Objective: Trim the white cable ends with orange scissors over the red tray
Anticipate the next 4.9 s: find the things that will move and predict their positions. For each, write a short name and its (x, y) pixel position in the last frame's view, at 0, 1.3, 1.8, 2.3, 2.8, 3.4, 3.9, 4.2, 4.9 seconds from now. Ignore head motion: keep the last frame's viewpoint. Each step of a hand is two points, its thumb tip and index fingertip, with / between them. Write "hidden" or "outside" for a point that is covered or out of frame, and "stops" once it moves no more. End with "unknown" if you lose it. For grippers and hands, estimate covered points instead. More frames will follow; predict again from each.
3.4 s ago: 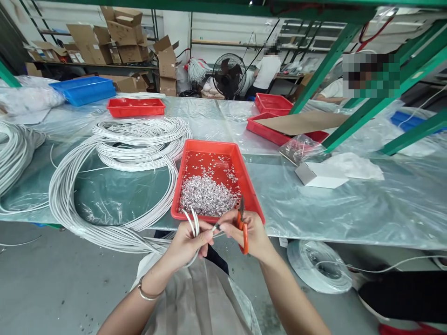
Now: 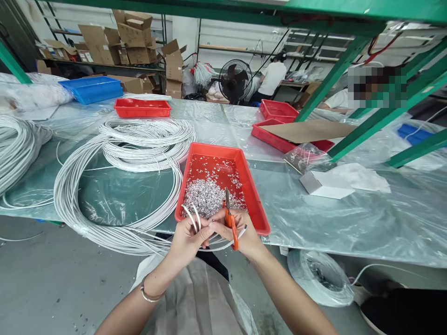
orange-handled scissors: (231, 221) hidden (289, 190) (248, 262) (254, 268) (306, 264) (246, 233) (249, 249) (240, 232)
left hand: (217, 227)/(210, 230) (217, 229)/(218, 236) (204, 220)/(218, 222) (207, 239)/(214, 231) (217, 245)/(212, 250) (207, 229)/(208, 231) (216, 243)/(218, 245) (224, 258)/(224, 264) (220, 247)/(216, 258)

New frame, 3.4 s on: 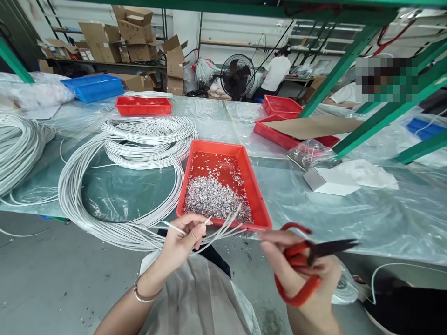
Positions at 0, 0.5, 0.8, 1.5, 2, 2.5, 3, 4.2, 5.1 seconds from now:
orange-handled scissors: (307, 259) (247, 228) (250, 244) (241, 228) (243, 231) (236, 209) (250, 191) (254, 262) (247, 252)
left hand: (208, 225)/(209, 227) (217, 238)/(219, 241) (225, 253)/(225, 259) (221, 242)/(218, 253) (221, 235)/(215, 248) (231, 248)/(232, 253) (205, 231)/(212, 223) (219, 248)/(220, 242) (224, 246)/(223, 256)
right hand: (253, 244)/(251, 238) (222, 232)/(228, 242) (222, 246)/(224, 253) (221, 230)/(217, 241) (216, 234)/(213, 237) (224, 206)/(226, 214) (245, 194)/(247, 195) (253, 274)/(233, 248) (219, 253)/(233, 255)

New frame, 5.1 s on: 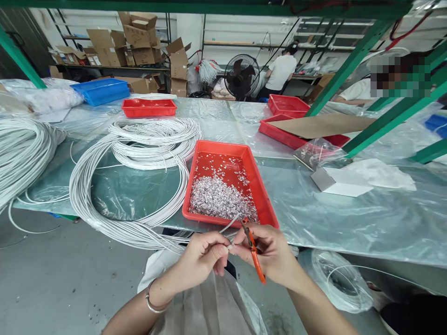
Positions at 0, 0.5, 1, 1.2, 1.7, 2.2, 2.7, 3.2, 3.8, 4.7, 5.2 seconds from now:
orange-handled scissors: (254, 250) (248, 243) (259, 204) (262, 196) (268, 202) (275, 205) (271, 207) (272, 225) (258, 235) (256, 209) (255, 209)
large coil of white cables: (129, 195) (129, 194) (128, 192) (125, 192) (128, 193) (130, 196) (136, 183) (138, 179) (139, 176) (144, 175) (144, 174)
left hand: (230, 244)/(229, 254) (226, 239)/(220, 245) (226, 251)/(230, 229) (218, 250)/(220, 225) (198, 239)/(205, 233) (167, 193)/(168, 188) (200, 172)/(215, 189) (233, 194)/(234, 205) (236, 210)/(230, 215) (237, 217)/(234, 223) (238, 220)/(228, 223)
right hand: (225, 251)/(238, 253) (224, 246)/(234, 246) (247, 208)/(251, 214) (255, 194)/(259, 201) (257, 199)/(257, 197) (261, 200)/(261, 201) (260, 206)/(262, 196) (262, 237)/(261, 205) (258, 239)/(248, 226) (240, 211)/(243, 219) (236, 214)/(241, 220)

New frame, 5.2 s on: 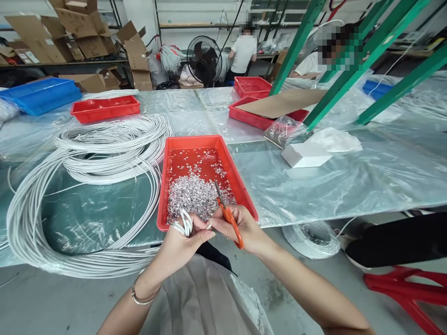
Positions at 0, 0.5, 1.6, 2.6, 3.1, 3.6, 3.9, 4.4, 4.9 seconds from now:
orange-handled scissors: (228, 217) (223, 224) (233, 234) (240, 250) (224, 225) (222, 212) (219, 193) (222, 257) (218, 245)
large coil of white cables: (84, 210) (70, 225) (69, 230) (62, 232) (65, 228) (72, 222) (70, 226) (65, 228) (67, 231)
left hand: (213, 231)/(204, 236) (201, 231)/(199, 242) (193, 230)/(195, 230) (197, 243)/(199, 252) (195, 231)/(197, 239) (192, 223)/(190, 229) (191, 231)/(195, 227) (184, 234)/(180, 233) (191, 238)/(180, 236)
right hand: (208, 229)/(216, 232) (199, 239)/(202, 237) (232, 250)/(221, 231) (236, 255)/(225, 250) (198, 228)/(206, 230) (206, 226)/(215, 232) (215, 194)/(214, 187) (228, 263)/(208, 237) (221, 250)/(201, 234)

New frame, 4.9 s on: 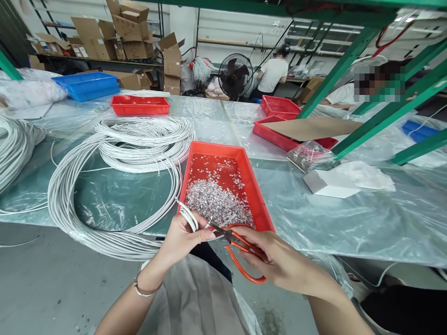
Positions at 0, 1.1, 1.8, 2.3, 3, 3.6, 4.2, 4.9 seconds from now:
orange-handled scissors: (241, 247) (236, 232) (235, 231) (237, 229) (262, 206) (239, 245) (238, 246) (243, 245)
left hand: (219, 233)/(205, 230) (218, 231)/(216, 239) (216, 230)/(215, 240) (215, 225)/(215, 229) (224, 226)/(224, 224) (215, 222)/(212, 229) (213, 221)/(212, 225) (213, 226)/(213, 233)
right hand: (243, 252)/(225, 232) (215, 230)/(218, 235) (214, 232)/(218, 238) (216, 224)/(222, 226) (251, 214)/(254, 196) (236, 253)/(227, 227) (235, 250)/(226, 232) (241, 248)/(226, 230)

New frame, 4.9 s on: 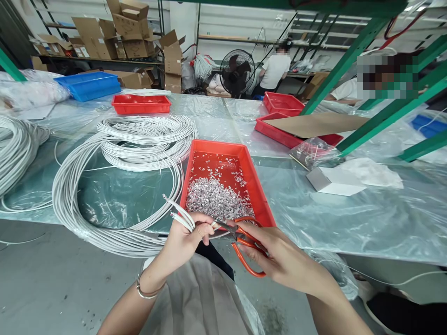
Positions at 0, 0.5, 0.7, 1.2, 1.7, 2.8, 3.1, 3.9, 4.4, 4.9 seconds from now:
orange-handled scissors: (244, 242) (252, 212) (254, 233) (236, 248) (232, 237) (240, 213) (238, 210) (253, 209) (265, 220) (270, 257)
large coil of white cables: (117, 197) (117, 196) (119, 196) (119, 195) (121, 194) (119, 193) (120, 193) (115, 198) (109, 205) (110, 203)
left hand: (214, 224)/(214, 230) (216, 226)/(215, 230) (214, 222)/(212, 226) (214, 222)/(212, 227) (219, 225)/(212, 227) (220, 224)/(215, 227) (215, 224)/(215, 234) (230, 229)/(231, 250) (217, 219)/(225, 222) (213, 228)/(226, 229)
right hand: (242, 246)/(227, 227) (242, 227)/(239, 205) (235, 231)/(232, 215) (237, 262)/(232, 232) (229, 244)/(227, 224) (219, 222)/(229, 201) (217, 219)/(226, 201) (247, 214)/(235, 189) (249, 236)/(247, 197) (265, 261)/(250, 243)

